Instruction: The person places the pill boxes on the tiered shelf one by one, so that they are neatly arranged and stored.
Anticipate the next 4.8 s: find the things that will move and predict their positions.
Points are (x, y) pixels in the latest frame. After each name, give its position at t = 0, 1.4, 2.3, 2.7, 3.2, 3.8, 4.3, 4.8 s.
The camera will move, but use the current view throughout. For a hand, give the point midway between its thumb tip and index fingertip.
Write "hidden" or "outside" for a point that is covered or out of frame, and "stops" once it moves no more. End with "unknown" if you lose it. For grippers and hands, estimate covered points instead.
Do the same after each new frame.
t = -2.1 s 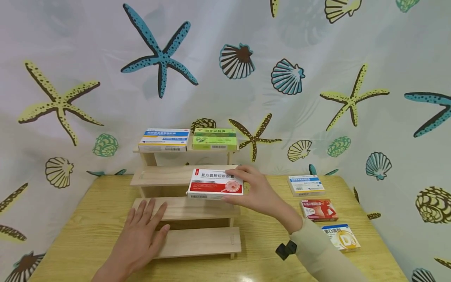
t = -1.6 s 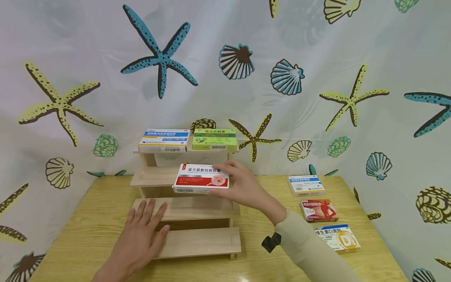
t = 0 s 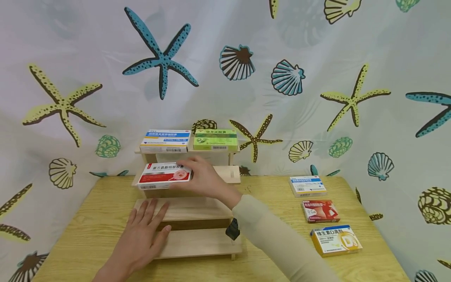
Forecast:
right hand: (168, 171) (161, 171) (169, 171) (194, 168) (236, 172) (278, 180) (293, 185) (301, 192)

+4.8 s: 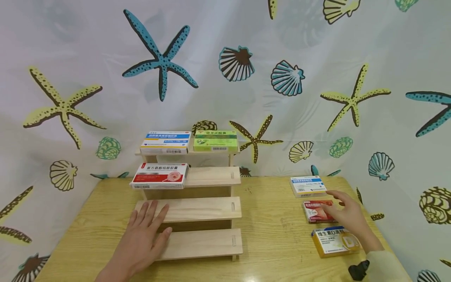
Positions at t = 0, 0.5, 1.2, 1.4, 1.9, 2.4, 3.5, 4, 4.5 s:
red pill box: (321, 211) (321, 211) (320, 211) (320, 211) (317, 211) (315, 211) (305, 202) (290, 191) (273, 184)
right hand: (302, 192) (301, 200) (298, 204) (297, 204) (297, 203) (298, 202) (288, 195) (276, 186) (261, 180)

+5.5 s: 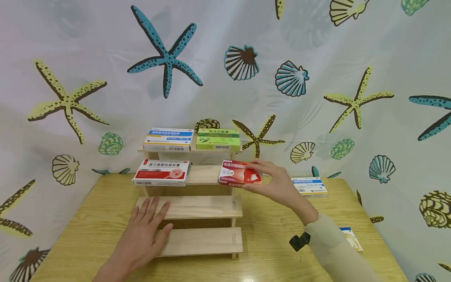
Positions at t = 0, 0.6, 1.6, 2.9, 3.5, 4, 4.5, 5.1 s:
red pill box: (240, 175) (226, 171) (213, 172) stops
right hand: (231, 172) (218, 170) (206, 170) (204, 172) (204, 171) (224, 167) (259, 174) (294, 192)

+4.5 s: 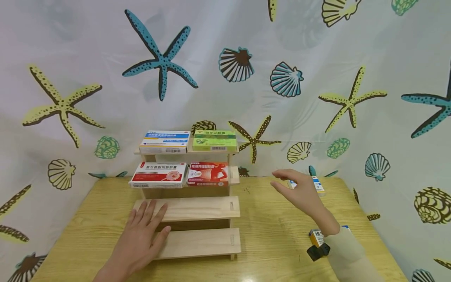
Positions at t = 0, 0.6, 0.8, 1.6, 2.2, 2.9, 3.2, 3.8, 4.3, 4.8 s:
white and orange vitamin D box: (326, 239) (326, 239) (326, 239) (326, 239) (333, 242) (334, 240) (330, 237) (313, 225) (291, 215) (261, 210)
right hand: (256, 175) (291, 192) (299, 196) (309, 212) (309, 217) (312, 225) (312, 227) (297, 217) (279, 208) (254, 203)

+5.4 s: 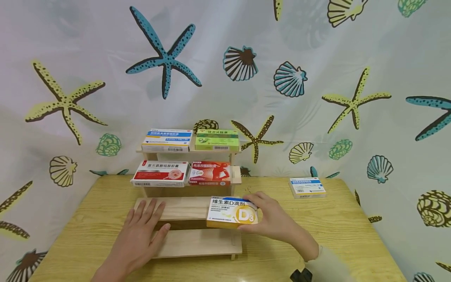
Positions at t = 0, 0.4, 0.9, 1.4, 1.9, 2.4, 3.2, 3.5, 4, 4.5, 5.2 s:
white and orange vitamin D box: (233, 213) (217, 213) (202, 212) (195, 209) (189, 208) stops
right hand: (226, 205) (213, 205) (201, 203) (194, 201) (189, 199) (188, 199) (187, 198) (188, 198) (203, 198) (249, 184) (282, 175)

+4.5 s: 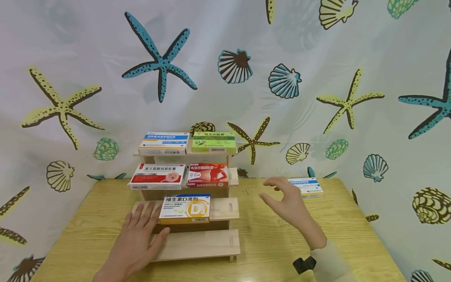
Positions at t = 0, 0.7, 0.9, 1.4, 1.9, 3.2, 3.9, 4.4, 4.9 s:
white and blue pill box: (306, 186) (306, 186) (306, 186) (306, 187) (305, 188) (303, 187) (301, 189) (298, 192) (297, 192)
right hand: (246, 185) (279, 176) (281, 176) (287, 178) (287, 179) (283, 182) (283, 187) stops

